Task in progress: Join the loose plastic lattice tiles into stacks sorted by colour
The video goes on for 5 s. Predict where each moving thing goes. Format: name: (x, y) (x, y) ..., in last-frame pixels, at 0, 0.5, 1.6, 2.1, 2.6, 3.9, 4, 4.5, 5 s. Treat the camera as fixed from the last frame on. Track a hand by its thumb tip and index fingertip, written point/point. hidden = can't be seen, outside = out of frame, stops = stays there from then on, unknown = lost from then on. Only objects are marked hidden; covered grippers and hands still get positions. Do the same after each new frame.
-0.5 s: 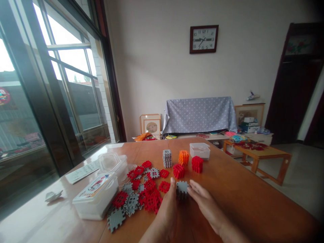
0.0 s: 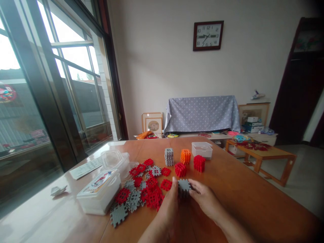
solid grey toothed tile: hidden hidden hidden (145, 172) (151, 171) (184, 184) stops
right hand: (188, 189)/(185, 179) (196, 184)/(194, 179) (194, 188)/(193, 186) (194, 189)/(192, 186) (195, 187)/(193, 182) (188, 189)/(187, 175) (190, 187)/(189, 174) (192, 184)/(191, 180) (193, 184)/(191, 181)

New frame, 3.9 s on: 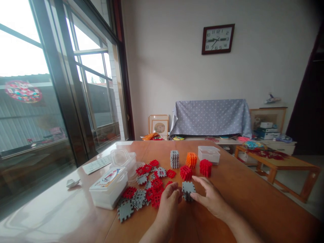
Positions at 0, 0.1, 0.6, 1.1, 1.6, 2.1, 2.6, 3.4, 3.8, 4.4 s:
solid grey toothed tile: hidden hidden hidden hidden hidden (164, 170) (192, 183) (190, 185) stops
left hand: (181, 191)/(179, 185) (178, 190)/(177, 184) (144, 186)/(148, 181) (146, 185)/(151, 184) (146, 174)/(149, 173) (164, 170)/(166, 170) (186, 188)/(191, 186) (180, 191)/(179, 179) (186, 193)/(186, 187) (185, 194)/(186, 188)
right hand: (194, 192)/(193, 178) (195, 190)/(195, 177) (198, 188)/(196, 183) (199, 188)/(197, 184) (198, 189)/(196, 186) (200, 187)/(199, 180) (196, 191)/(196, 176) (195, 192)/(193, 175) (197, 190)/(195, 182) (199, 187)/(195, 180)

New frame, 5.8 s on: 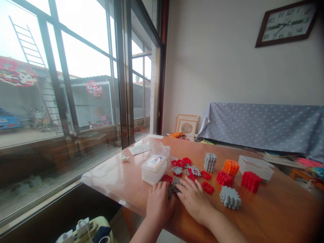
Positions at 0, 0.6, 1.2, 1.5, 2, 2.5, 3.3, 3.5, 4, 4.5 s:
solid grey toothed tile: hidden (177, 187) (187, 178) (197, 183) (206, 191) (218, 201) (233, 188) (231, 190) stops
solid grey toothed tile: hidden hidden hidden hidden hidden hidden (184, 192) (183, 194) (186, 194) (210, 210)
left hand: (171, 195)/(171, 188) (172, 195)/(173, 192) (174, 199)/(175, 192) (179, 200)/(180, 190) (197, 190)/(196, 189) (213, 197)/(209, 198) (184, 196)/(187, 189) (183, 201)/(187, 188) (187, 204)/(189, 190) (214, 224)/(211, 202)
right hand: (181, 193)/(177, 186) (180, 191)/(178, 186) (192, 178)/(189, 182) (203, 180)/(199, 181) (212, 189)/(204, 187) (220, 212)/(216, 193) (236, 195)/(232, 183) (239, 193)/(237, 181) (232, 202)/(228, 192) (216, 218)/(209, 201)

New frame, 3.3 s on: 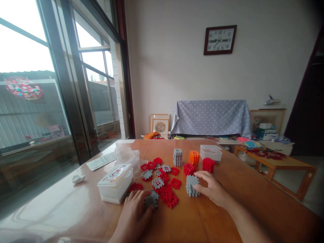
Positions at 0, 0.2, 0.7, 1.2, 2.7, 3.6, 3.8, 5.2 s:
solid grey toothed tile: (149, 201) (149, 203) (151, 203) (174, 211) (192, 181) stops
solid grey toothed tile: (155, 195) (155, 195) (155, 195) (155, 195) (155, 195) (152, 196) (154, 196) (201, 177)
left hand: (149, 206)/(152, 197) (148, 212)/(153, 195) (152, 214)/(154, 197) (175, 227)/(173, 203) (161, 201)/(164, 197) (145, 202)/(149, 194) (148, 203)/(151, 203) (179, 188)/(180, 182)
right hand: (196, 186)/(194, 174) (198, 182)/(197, 172) (192, 195)/(189, 185) (179, 217)/(174, 201) (201, 184)/(198, 179) (170, 217)/(165, 204) (167, 216)/(164, 203) (204, 183)/(202, 171)

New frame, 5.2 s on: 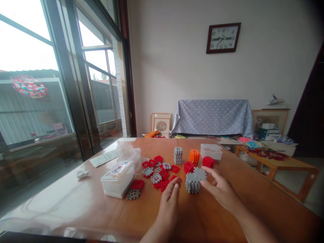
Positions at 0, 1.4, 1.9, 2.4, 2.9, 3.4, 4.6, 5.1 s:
solid grey toothed tile: (200, 174) (193, 176) stops
solid grey toothed tile: (148, 171) (148, 171) (148, 171) (148, 171) (148, 171) (148, 171) hidden (165, 176)
left hand: (178, 184)/(180, 179) (181, 169)/(194, 169) (184, 167)/(199, 170) (184, 168)/(197, 169) (182, 172)/(191, 171) (167, 183)/(170, 178) (148, 176)/(151, 176) (160, 176)/(158, 180)
right hand: (203, 180)/(202, 168) (207, 174)/(196, 170) (206, 174)/(192, 170) (204, 176)/(198, 170) (206, 179)/(205, 171) (179, 203)/(178, 206) (177, 201)/(177, 208) (179, 199)/(178, 190)

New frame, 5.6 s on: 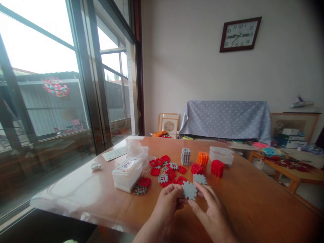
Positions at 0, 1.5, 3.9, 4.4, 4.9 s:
solid grey toothed tile: (190, 190) (200, 177) stops
left hand: (183, 186)/(182, 190) (187, 178)/(198, 176) (162, 165)/(159, 167) (162, 163)/(161, 165) (166, 168)/(164, 171)
right hand: (193, 200)/(196, 183) (210, 184)/(208, 178) unknown

